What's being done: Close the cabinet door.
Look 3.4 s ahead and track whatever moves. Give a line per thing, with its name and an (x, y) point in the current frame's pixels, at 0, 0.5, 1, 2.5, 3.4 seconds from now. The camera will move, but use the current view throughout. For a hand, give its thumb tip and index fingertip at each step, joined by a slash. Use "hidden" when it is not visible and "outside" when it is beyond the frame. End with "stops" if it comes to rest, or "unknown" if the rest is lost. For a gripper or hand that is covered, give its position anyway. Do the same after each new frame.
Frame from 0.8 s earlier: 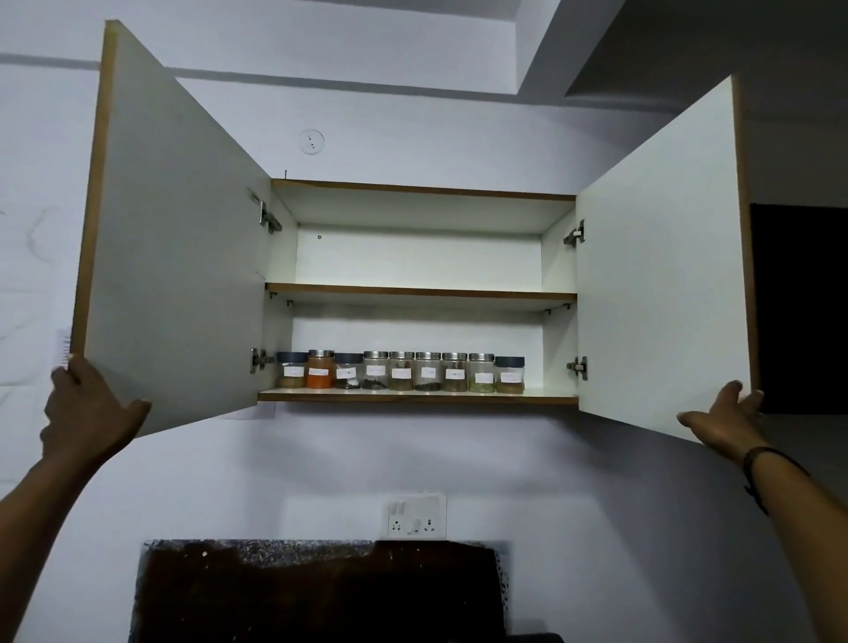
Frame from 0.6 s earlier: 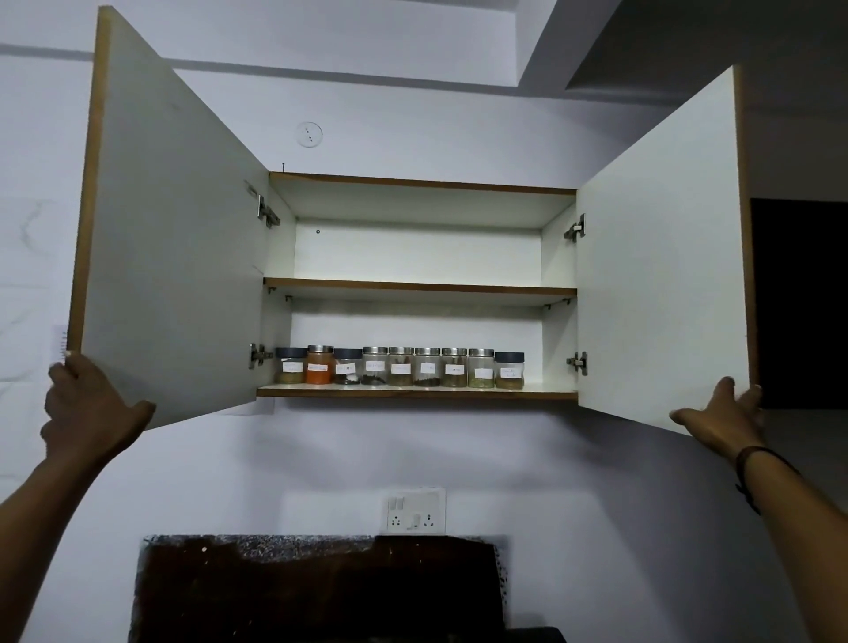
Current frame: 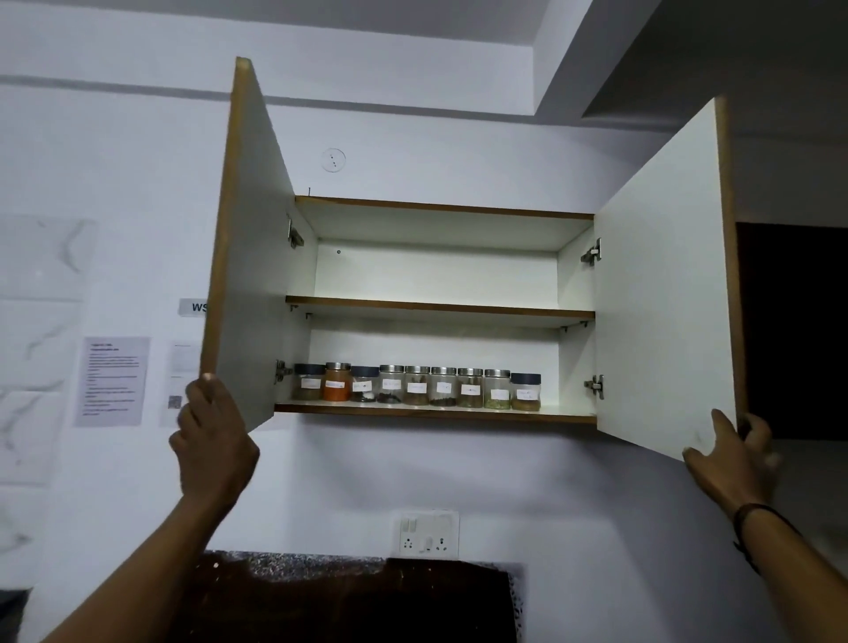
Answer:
wooden cabinet door: (253, 268) (321, 285) (356, 301) (364, 310) (361, 311)
wooden cabinet door: (665, 297) (586, 286) (538, 312) (509, 320) (516, 318)
left hand: (225, 444)/(209, 392) (341, 452)/(355, 403) (405, 441)/(409, 406) (437, 440)/(429, 408) (442, 441)/(432, 397)
right hand: (690, 456)/(712, 420) (591, 444)/(581, 405) (481, 437)/(495, 403) (448, 421)/(460, 397) (447, 424)/(458, 396)

